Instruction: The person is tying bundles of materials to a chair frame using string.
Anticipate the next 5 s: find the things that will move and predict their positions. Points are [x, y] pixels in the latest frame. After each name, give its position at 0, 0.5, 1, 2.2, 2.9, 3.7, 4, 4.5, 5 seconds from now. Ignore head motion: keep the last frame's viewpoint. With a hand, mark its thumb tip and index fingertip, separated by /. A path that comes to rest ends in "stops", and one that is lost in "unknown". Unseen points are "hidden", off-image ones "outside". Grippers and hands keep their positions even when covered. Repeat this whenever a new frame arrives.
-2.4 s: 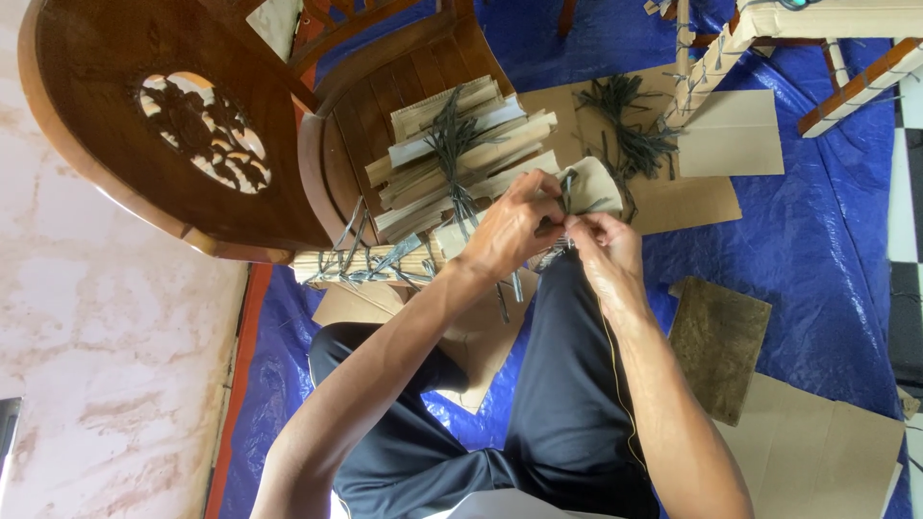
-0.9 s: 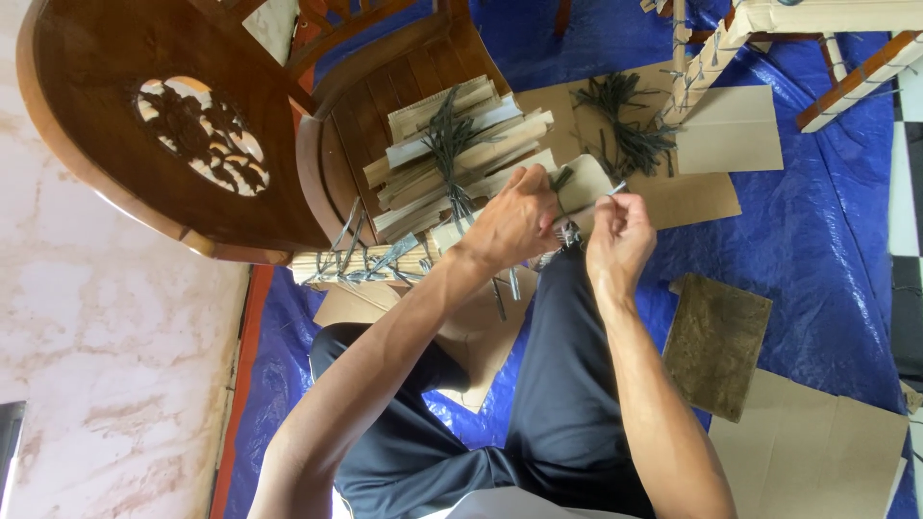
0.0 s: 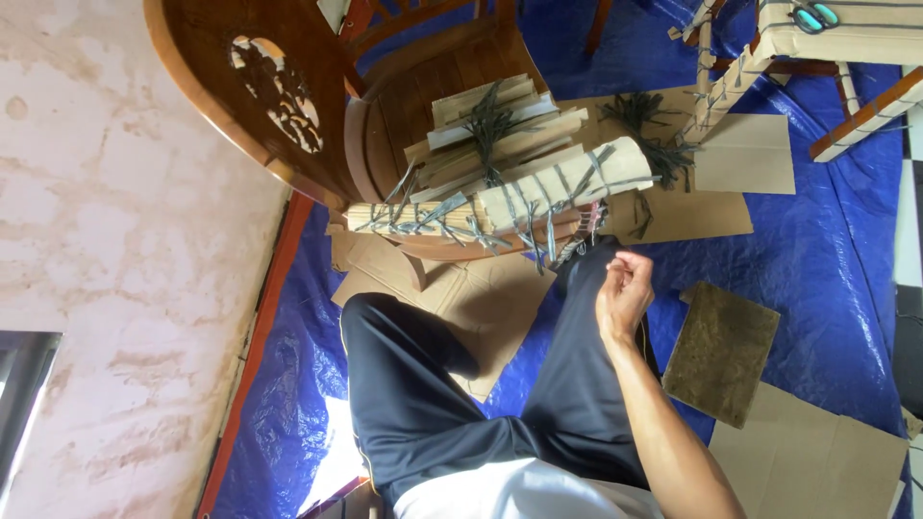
bundle of dark strings: [487, 127] [487, 127] [487, 127] [487, 127] [487, 127] [467, 161] [470, 146] [474, 198] [530, 77]
ribbed cardboard strip: hidden hidden hidden hidden hidden [478, 188] [470, 173] [510, 107] outside
right hand: [617, 264]/[618, 255] [623, 273]/[624, 263] [624, 276]/[625, 264] [588, 213]/[603, 204] [610, 169]/[609, 166] [547, 119]/[536, 119] [550, 118]/[541, 115] [574, 116]/[568, 107] [604, 105]/[624, 63]

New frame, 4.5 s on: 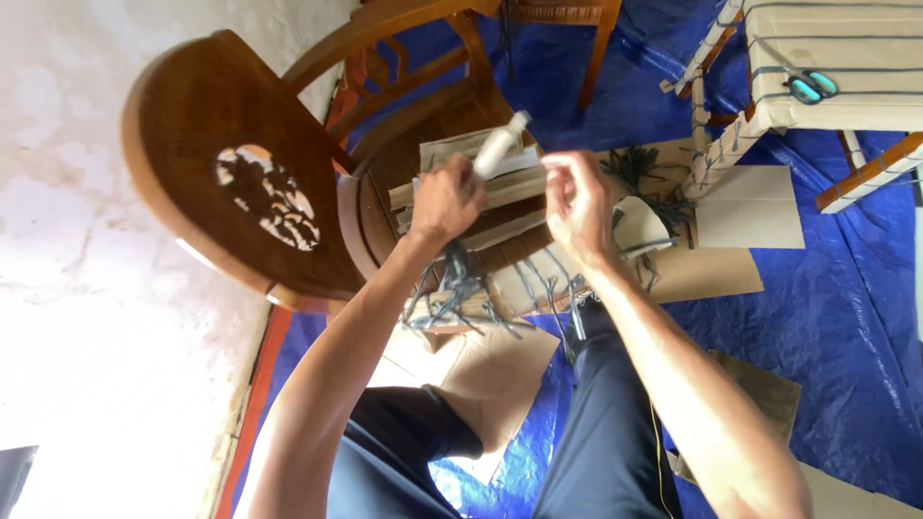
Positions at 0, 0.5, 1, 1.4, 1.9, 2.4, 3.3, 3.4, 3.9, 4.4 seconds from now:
bundle of dark strings: [456, 252] [493, 173] [435, 239] stops
ribbed cardboard strip: [487, 156] [511, 98] [417, 130] [361, 95] [603, 367] [497, 308] [468, 290] [468, 291] [512, 317] [444, 131]
left hand: [471, 185]/[468, 176] [489, 124]/[482, 79] [394, 148]/[391, 141] [356, 88]/[340, 68] [459, 316]/[447, 275] [408, 324]/[408, 316] [401, 292]/[393, 294] [402, 290]/[395, 293] [444, 355]/[444, 349] [412, 270]/[406, 270]
right hand: [555, 167]/[548, 159] [583, 182]/[602, 137] [495, 261]/[499, 238] [486, 192]/[485, 172] [590, 300]/[588, 288] [533, 293]/[531, 299] [555, 257]/[556, 259] [558, 256]/[559, 257] [558, 299]/[553, 294] [535, 142]/[543, 120]

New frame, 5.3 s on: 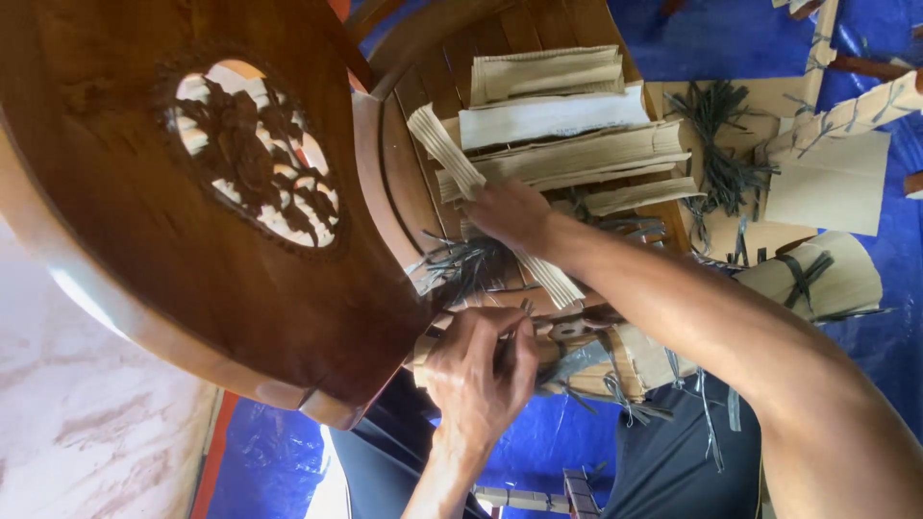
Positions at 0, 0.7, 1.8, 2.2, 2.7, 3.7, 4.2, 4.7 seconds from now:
ribbed cardboard strip: [493, 206] [476, 289] stops
long folded cardboard strip: [613, 199] [613, 199] [568, 182] [593, 406] [622, 502] [551, 298] [550, 300] [566, 309]
left hand: [518, 318]/[511, 319] [521, 321]/[512, 324] [530, 321]/[522, 318] outside outside [448, 322]/[443, 314] [453, 317]/[444, 308] [455, 318]/[445, 308]
right hand: [489, 219]/[492, 209] [508, 236]/[512, 229] [519, 192]/[512, 176] [596, 440]/[600, 437] outside/[801, 508] [678, 288]/[671, 279] [693, 290]/[672, 282] [691, 297]/[690, 291]

